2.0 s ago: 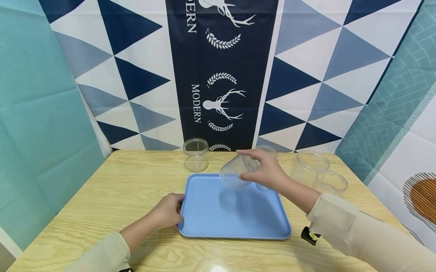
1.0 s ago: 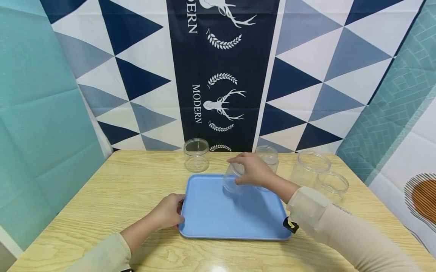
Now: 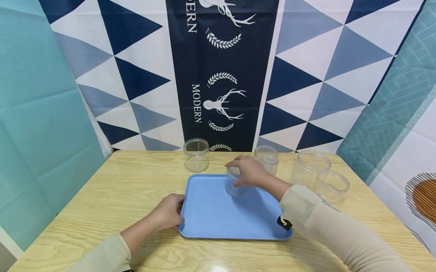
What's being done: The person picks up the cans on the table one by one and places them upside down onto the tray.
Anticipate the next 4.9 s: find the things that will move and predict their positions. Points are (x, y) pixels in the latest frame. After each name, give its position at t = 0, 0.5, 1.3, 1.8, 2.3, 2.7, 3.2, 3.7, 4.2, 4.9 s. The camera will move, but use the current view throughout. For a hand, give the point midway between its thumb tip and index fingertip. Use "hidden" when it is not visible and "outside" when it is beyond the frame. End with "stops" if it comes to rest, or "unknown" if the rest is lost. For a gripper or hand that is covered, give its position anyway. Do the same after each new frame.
left hand: (191, 208) (191, 208) (193, 207) (200, 190) (211, 166) (219, 159) (224, 154) (227, 156) (228, 157) (230, 158)
right hand: (237, 176) (236, 175) (234, 173) (238, 167) (246, 153) (251, 144) (255, 137) (255, 135) (264, 146) (264, 154)

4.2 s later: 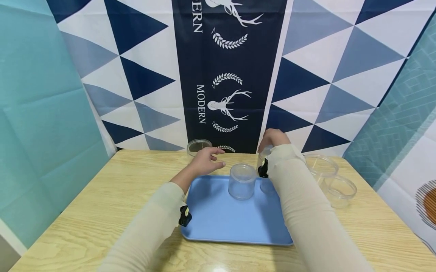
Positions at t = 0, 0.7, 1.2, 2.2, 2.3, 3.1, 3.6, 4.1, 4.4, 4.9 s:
clear plastic can with a label: (266, 157) (263, 158) (260, 157) (245, 146) (244, 146) (237, 146) (227, 156) (221, 170) (221, 174) (218, 174)
left hand: (232, 158) (234, 160) (234, 161) (228, 157) (227, 156) (222, 155) (217, 155) (213, 157) (218, 162) (216, 164)
right hand: (269, 148) (268, 156) (263, 146) (246, 138) (245, 137) (243, 139) (238, 151) (233, 166) (232, 171) (237, 169)

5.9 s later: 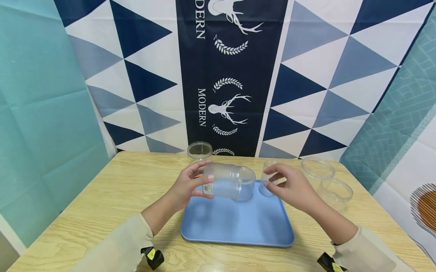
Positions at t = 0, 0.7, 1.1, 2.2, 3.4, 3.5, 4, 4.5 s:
clear plastic can with a label: (222, 180) (235, 187) (243, 193) (265, 218) (275, 221) stops
left hand: (219, 169) (235, 176) (248, 182) (282, 212) (294, 220) (294, 220) (289, 216) (274, 204)
right hand: (272, 179) (290, 200) (292, 203) (294, 211) (292, 211) (293, 210) (295, 197) (294, 185)

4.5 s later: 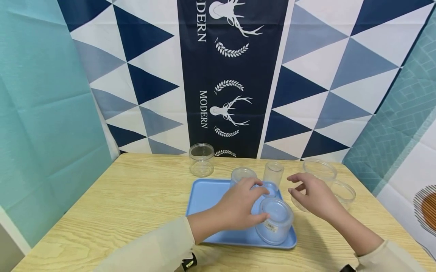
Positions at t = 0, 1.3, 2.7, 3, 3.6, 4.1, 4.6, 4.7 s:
left hand: (276, 205) (232, 183) (212, 162) (212, 158) (212, 155) (214, 151) stops
right hand: (295, 186) (251, 178) (224, 154) (222, 152) (222, 150) (224, 152) stops

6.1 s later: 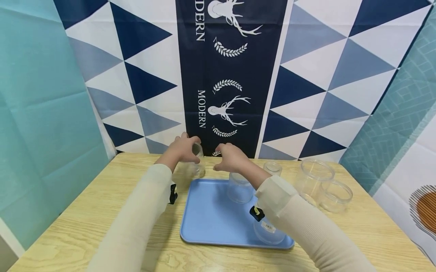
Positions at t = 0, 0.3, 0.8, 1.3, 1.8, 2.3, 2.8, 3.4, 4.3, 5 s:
large clear plastic can: (194, 160) (196, 161) (197, 154) (200, 156) (202, 157) (214, 158) (226, 162) (234, 163) (245, 162) (251, 153)
left hand: (207, 152) (206, 151) (205, 147) (205, 149) (206, 151) (214, 153) (220, 160) (225, 165) (213, 174) (196, 196)
right hand: (222, 160) (224, 158) (227, 152) (236, 148) (245, 148) (247, 150) (248, 153) (251, 158) (265, 153) (272, 139)

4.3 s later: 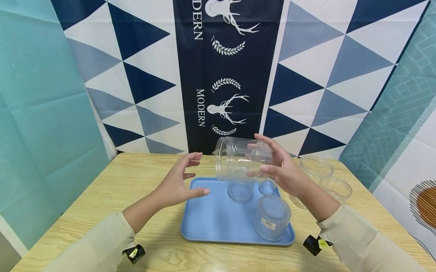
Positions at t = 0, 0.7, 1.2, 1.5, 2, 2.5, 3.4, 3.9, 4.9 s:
large clear plastic can: (243, 159) (249, 150) (246, 148) (238, 149) (227, 151) (218, 155) (209, 172) (210, 180) (207, 183)
left hand: (213, 172) (196, 195) (194, 207) stops
right hand: (263, 150) (271, 136) (265, 130) (255, 131) (240, 135) (226, 142) (212, 164) (209, 174) (205, 180)

